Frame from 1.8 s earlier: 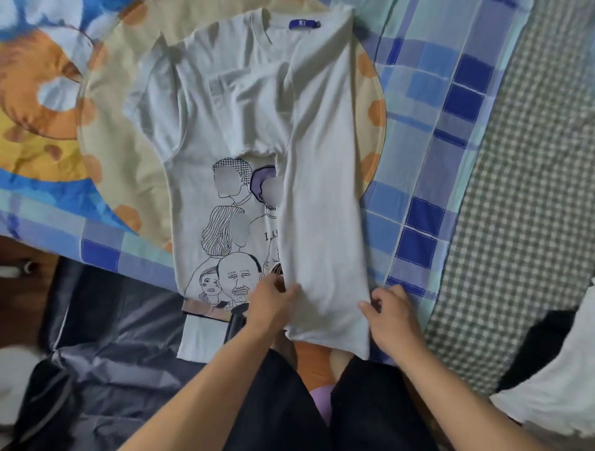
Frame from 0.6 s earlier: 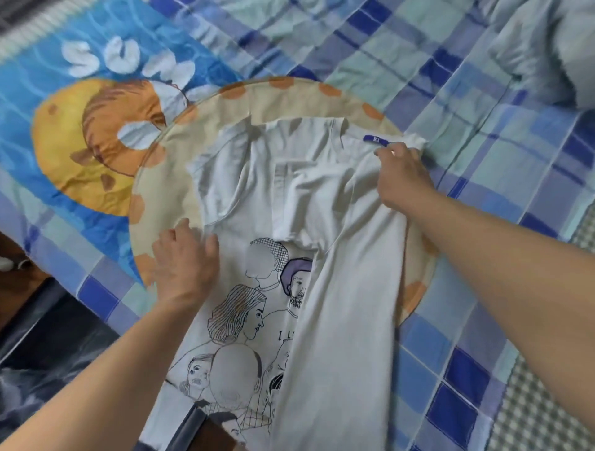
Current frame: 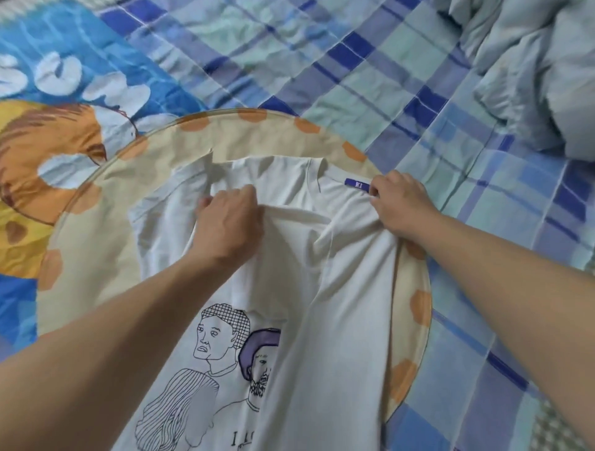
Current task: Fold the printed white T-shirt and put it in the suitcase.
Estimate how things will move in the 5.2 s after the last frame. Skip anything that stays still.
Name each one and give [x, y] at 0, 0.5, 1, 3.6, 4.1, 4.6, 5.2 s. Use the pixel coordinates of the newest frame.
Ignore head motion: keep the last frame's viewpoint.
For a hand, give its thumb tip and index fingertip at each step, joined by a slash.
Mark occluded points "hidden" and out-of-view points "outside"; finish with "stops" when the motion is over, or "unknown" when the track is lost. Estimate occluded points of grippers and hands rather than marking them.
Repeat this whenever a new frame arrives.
printed white T-shirt: [279, 325] [275, 330] [278, 322] hidden [284, 78] [277, 304] [275, 362]
left hand: [256, 205]/[249, 210] [209, 192]/[198, 168] [237, 223]/[223, 196] unknown
right hand: [371, 195]/[374, 193] [349, 181]/[350, 179] [355, 199]/[359, 189] unknown

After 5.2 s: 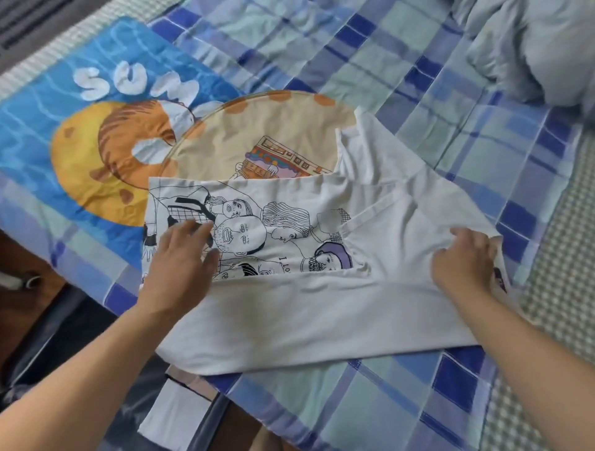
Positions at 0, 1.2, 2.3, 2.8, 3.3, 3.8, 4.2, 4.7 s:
printed white T-shirt: [321, 270] [333, 259] [326, 241] [327, 257] [321, 260] [322, 258] [330, 250] [350, 229]
left hand: [214, 248]/[208, 224] [369, 319]/[375, 308] [356, 273]/[354, 262] [307, 256]/[305, 233] [219, 188]/[213, 167] [220, 189]/[213, 174] [353, 135]/[341, 133] [373, 168]/[369, 156]
right hand: [448, 249]/[457, 228] [487, 319]/[473, 318] [450, 247]/[447, 239] [420, 261]/[416, 243] [367, 136]/[382, 123] [427, 148]/[436, 134] [401, 139]/[407, 132] [453, 148]/[456, 141]

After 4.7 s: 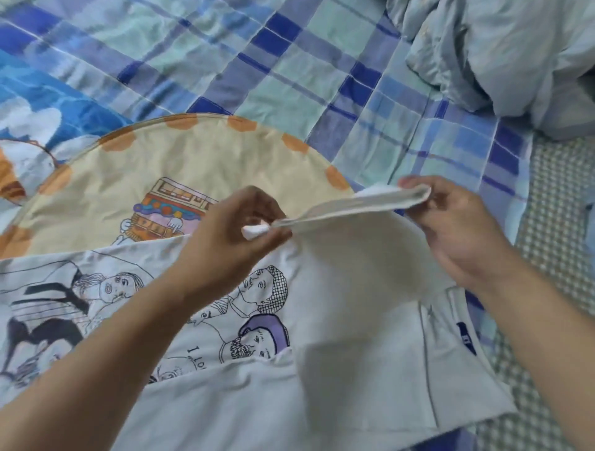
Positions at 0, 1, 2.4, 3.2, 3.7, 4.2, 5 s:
printed white T-shirt: [260, 339] [240, 366] outside [247, 430] [195, 376] [195, 376] [216, 380]
left hand: [292, 235]/[282, 221] [83, 273]/[65, 271] outside outside [106, 368]/[97, 321] outside/[233, 413] outside/[302, 436]
right hand: [394, 204]/[397, 191] [384, 215]/[363, 208] outside [331, 330]/[345, 326] [297, 415]/[296, 359] outside outside/[352, 406]

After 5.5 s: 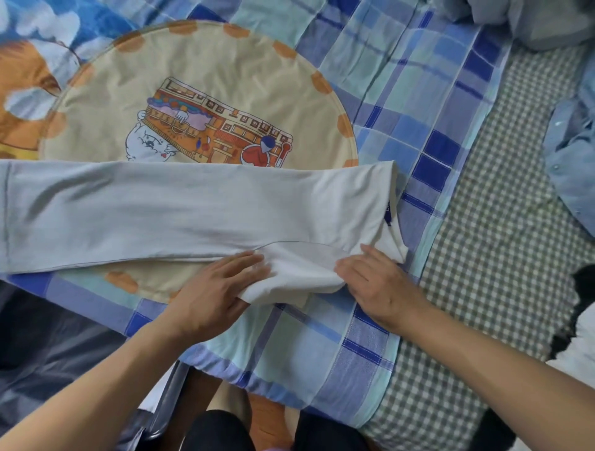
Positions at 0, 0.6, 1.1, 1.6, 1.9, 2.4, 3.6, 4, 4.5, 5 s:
printed white T-shirt: [218, 212] [203, 204] [205, 209] [205, 211] [204, 213] [213, 216] [200, 224] [204, 226] [208, 227] [211, 224]
left hand: [254, 288]/[270, 266] [235, 193]/[252, 224] [237, 218]/[235, 230] [245, 211]/[242, 218] [267, 222]/[257, 205] [296, 244]/[296, 216] [268, 209]/[279, 210] [276, 274]/[274, 231] [157, 218]/[151, 188] [77, 189]/[44, 194]
right hand: [351, 278]/[337, 267] [336, 211]/[336, 219] [351, 220]/[350, 225] [319, 187]/[328, 176] [329, 189]/[336, 171] [382, 245]/[368, 234] [299, 206]/[308, 200] [342, 237]/[339, 194] [269, 211]/[276, 175] [329, 198]/[358, 204]

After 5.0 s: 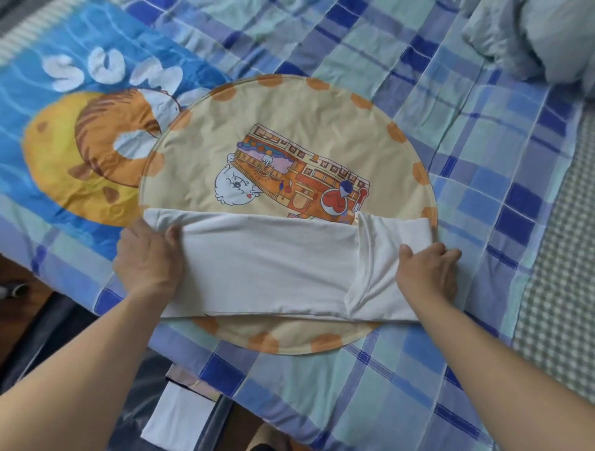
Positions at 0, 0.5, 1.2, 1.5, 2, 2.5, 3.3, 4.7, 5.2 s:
printed white T-shirt: [288, 265] [258, 246] [284, 243] [292, 246] [282, 253] [265, 242] [304, 233] stops
left hand: [172, 226]/[140, 229] [128, 238]/[89, 222] [305, 187]/[304, 159] [338, 177]/[344, 172] [295, 202]/[296, 182] [171, 271]/[157, 246] [287, 251]/[279, 214] [298, 223]/[282, 195] [243, 209]/[234, 207]
right hand: [411, 246]/[439, 253] [366, 184]/[389, 161] [341, 263]/[355, 229] [355, 257]/[358, 237] [342, 251]/[343, 241] [315, 198]/[313, 177] [335, 226]/[332, 198] [380, 212]/[384, 202] [369, 214]/[386, 198]

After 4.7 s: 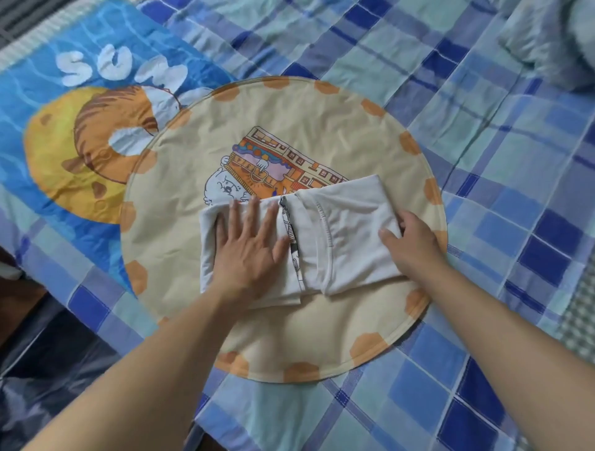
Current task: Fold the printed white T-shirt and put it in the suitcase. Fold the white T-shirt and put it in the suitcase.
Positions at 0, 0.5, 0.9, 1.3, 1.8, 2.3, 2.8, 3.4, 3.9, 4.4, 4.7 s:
printed white T-shirt: [302, 242] [298, 245] [301, 240] [271, 248] [240, 256] [253, 253] outside [132, 448] [147, 433] outside hidden
left hand: [287, 235]/[274, 203] [227, 216]/[220, 213] [287, 261]/[278, 226] [213, 232]/[225, 225] [201, 246]/[194, 235] [211, 240]/[192, 243] outside outside [155, 448]/[148, 418] outside outside
right hand: [381, 230]/[388, 220] [369, 232]/[392, 215] [375, 230]/[389, 216] [314, 227]/[324, 208] [282, 255]/[293, 224] [273, 229]/[303, 203] outside [167, 425]/[166, 396] [179, 431]/[162, 414] outside outside

